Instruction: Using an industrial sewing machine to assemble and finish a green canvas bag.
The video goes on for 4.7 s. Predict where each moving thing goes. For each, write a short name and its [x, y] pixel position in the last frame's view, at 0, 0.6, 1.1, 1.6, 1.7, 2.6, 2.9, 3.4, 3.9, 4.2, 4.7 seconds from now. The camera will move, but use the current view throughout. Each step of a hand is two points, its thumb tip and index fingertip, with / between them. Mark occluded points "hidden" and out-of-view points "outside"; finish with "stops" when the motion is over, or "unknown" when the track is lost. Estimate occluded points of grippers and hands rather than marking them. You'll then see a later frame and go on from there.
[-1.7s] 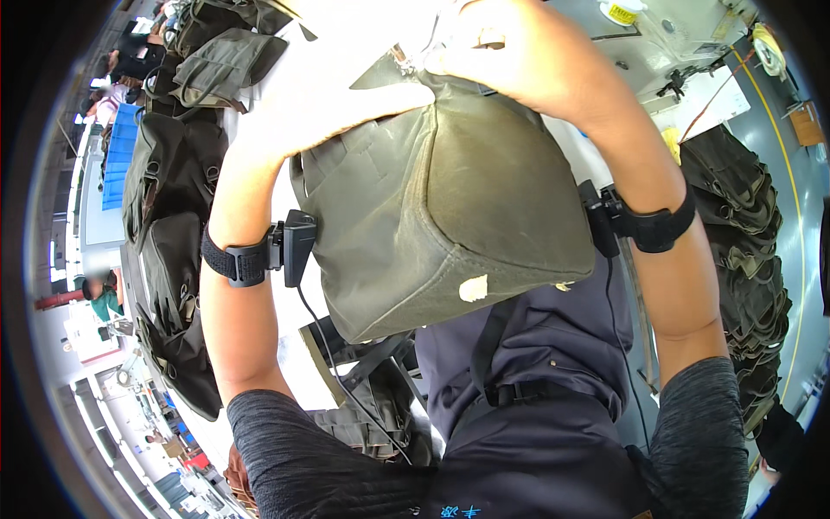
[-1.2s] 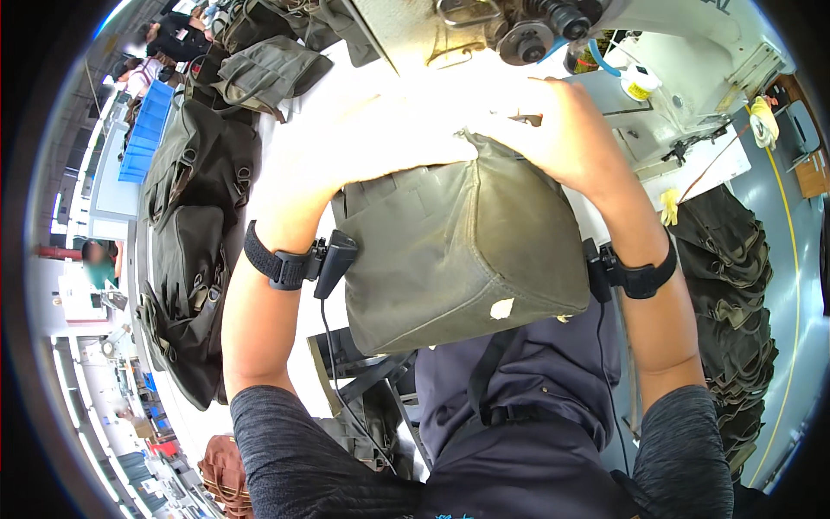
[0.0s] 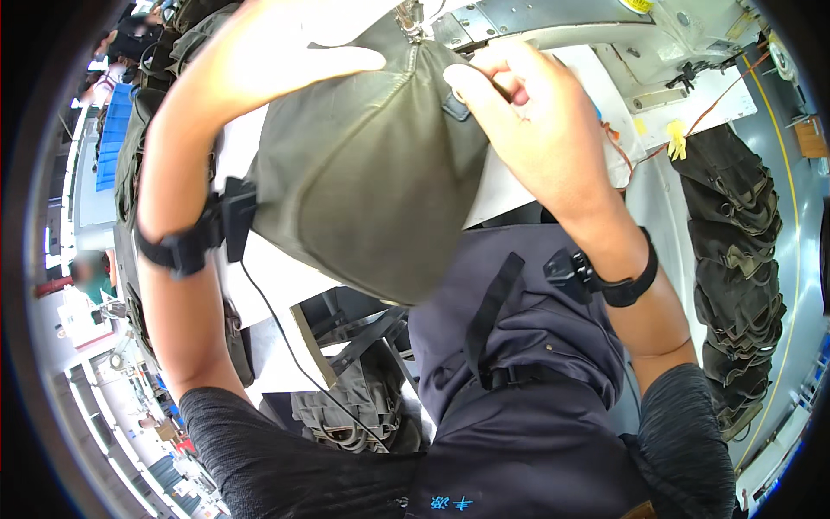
green canvas bag: [372, 162] [325, 95] [316, 90] [328, 95] [327, 93] [323, 88] [321, 82] [330, 100] [326, 88] [321, 85] [354, 50]
left hand: [387, 62]/outside [416, 169]/[396, 76] [415, 150]/[425, 69] [411, 143]/[424, 68] [408, 140]/[418, 62] [438, 138]/[415, 72] [435, 99]/[402, 68] [432, 90]/[406, 72] [408, 73]/[398, 73] [394, 56]/[386, 50] [421, 69]/[403, 50]
right hand: [455, 77]/[475, 77] [437, 114]/[446, 125] [450, 15]/[462, 101] [453, 73]/[434, 98] [445, 82]/[422, 87] [459, 81]/[431, 75] [465, 75]/[439, 68] [455, 112]/[448, 105] [448, 103]/[442, 100] [442, 72]/[437, 83] [484, 80]/[470, 73]

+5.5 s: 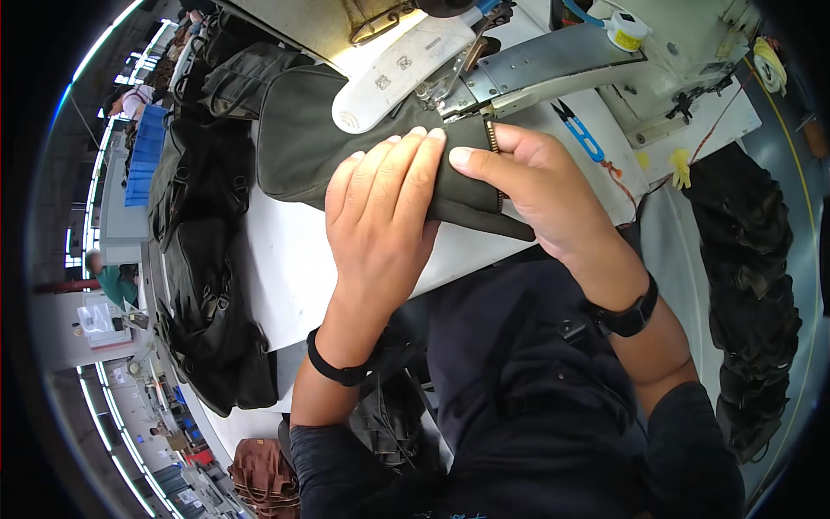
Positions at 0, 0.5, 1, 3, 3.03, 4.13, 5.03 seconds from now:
green canvas bag: [376, 145] [358, 131] [358, 134] [352, 127] [351, 128] [415, 117] [390, 96]
left hand: [417, 197]/[437, 135] [420, 195]/[437, 125] [419, 170]/[440, 116] [409, 192]/[435, 122] [409, 193]/[436, 122] [438, 159]/[416, 99] [432, 140]/[427, 119]
right hand: [464, 151]/[443, 149] [471, 118]/[461, 140] [496, 79]/[490, 72] [464, 84]/[467, 81] [464, 84]/[467, 81] [478, 112]/[480, 94] [459, 81]/[476, 78]

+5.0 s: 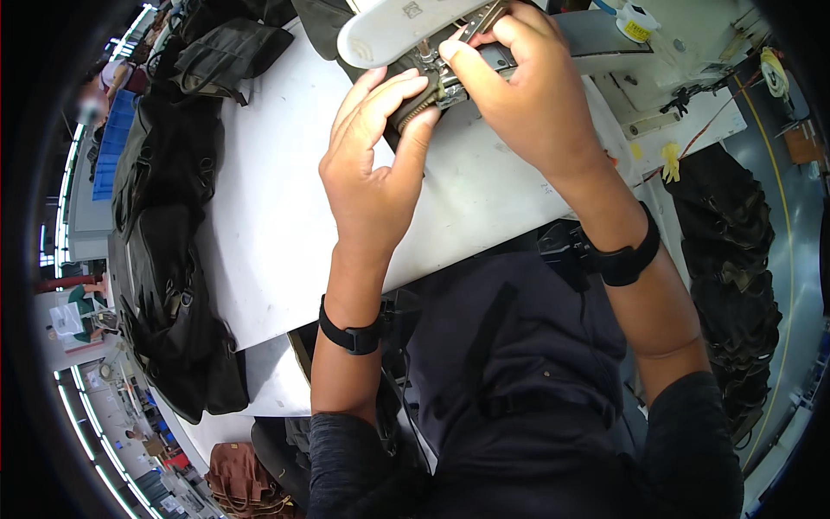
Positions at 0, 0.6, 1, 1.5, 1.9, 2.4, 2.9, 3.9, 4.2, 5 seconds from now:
green canvas bag: [383, 62] [384, 74] [406, 80] [402, 84] stops
left hand: [425, 113]/[423, 89] [431, 129]/[436, 103] [426, 132]/[430, 105] [423, 136]/[435, 112] [427, 127]/[436, 100] [423, 123]/[429, 98] [425, 117]/[429, 97] [413, 127]/[433, 103] stops
right hand: [464, 50]/[482, 48] [465, 109]/[440, 112] [459, 118]/[435, 116] [457, 121]/[440, 130] [451, 116]/[436, 126] [445, 114]/[437, 131] [456, 116]/[472, 139] [445, 117]/[456, 140] [451, 116]/[479, 144] [450, 118]/[472, 144]

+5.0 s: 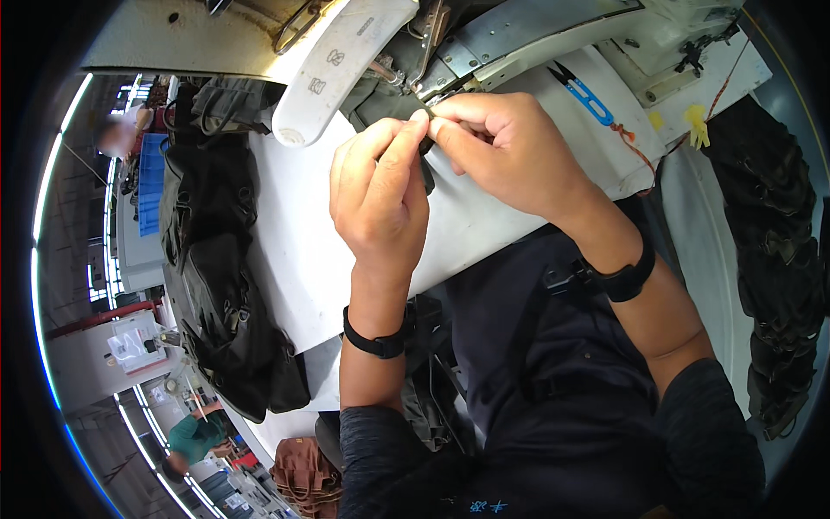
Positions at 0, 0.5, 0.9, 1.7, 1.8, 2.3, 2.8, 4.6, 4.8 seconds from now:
green canvas bag: [383, 104] [369, 113] [349, 91] [336, 87] [331, 86] [328, 79] [337, 82] [349, 92] [344, 94]
left hand: [411, 139]/[421, 116] [412, 152]/[422, 120] [411, 148]/[416, 128] [409, 129]/[409, 114] [406, 122]/[405, 108] [399, 118]/[405, 107] [390, 106]/[396, 97] stops
right hand: [440, 128]/[469, 148] [443, 129]/[438, 154] [433, 113]/[432, 144] [433, 104]/[423, 133] [437, 108]/[427, 135] [424, 56]/[434, 83] [420, 58]/[426, 78] unknown

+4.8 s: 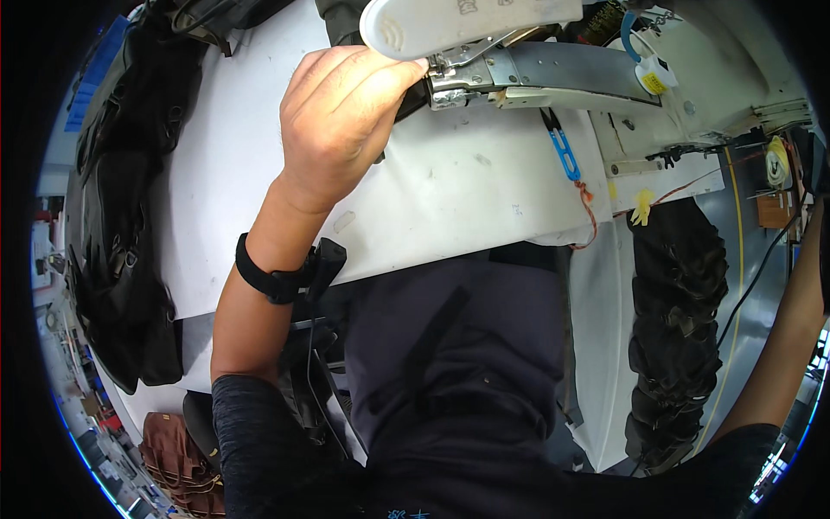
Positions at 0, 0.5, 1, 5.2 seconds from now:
green canvas bag: [363, 39] [386, 64] [388, 78] [355, 68]
left hand: [404, 77]/[415, 70] [398, 72]/[416, 60] [403, 73]/[415, 65] [306, 43]/[357, 1]

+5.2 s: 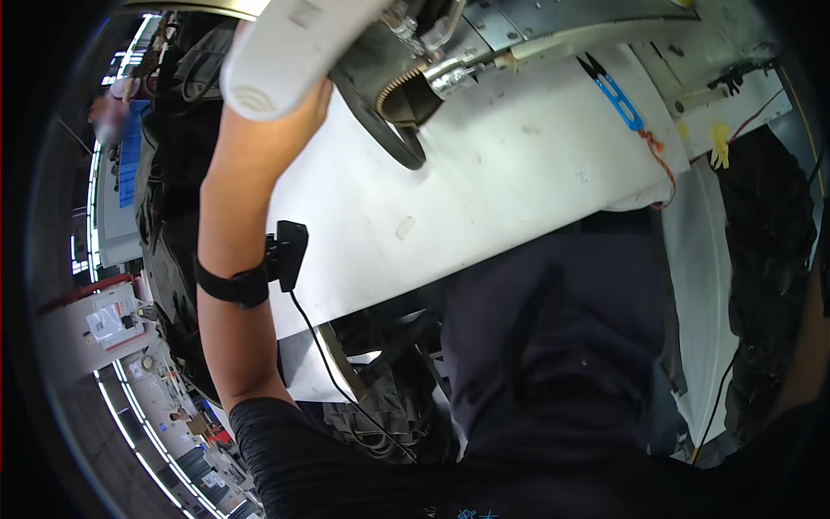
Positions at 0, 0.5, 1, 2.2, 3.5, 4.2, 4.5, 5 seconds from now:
green canvas bag: [363, 78] [352, 77] [329, 91] [343, 194] [433, 253] [428, 251] [433, 264] [437, 246]
left hand: [304, 74]/[331, 17] [309, 58]/[329, 20] [297, 93]/[315, 57] [216, 131]/[212, 125] [402, 78]/[405, 59] [401, 81]/[392, 50] [394, 88]/[386, 70] [381, 84]/[374, 60]

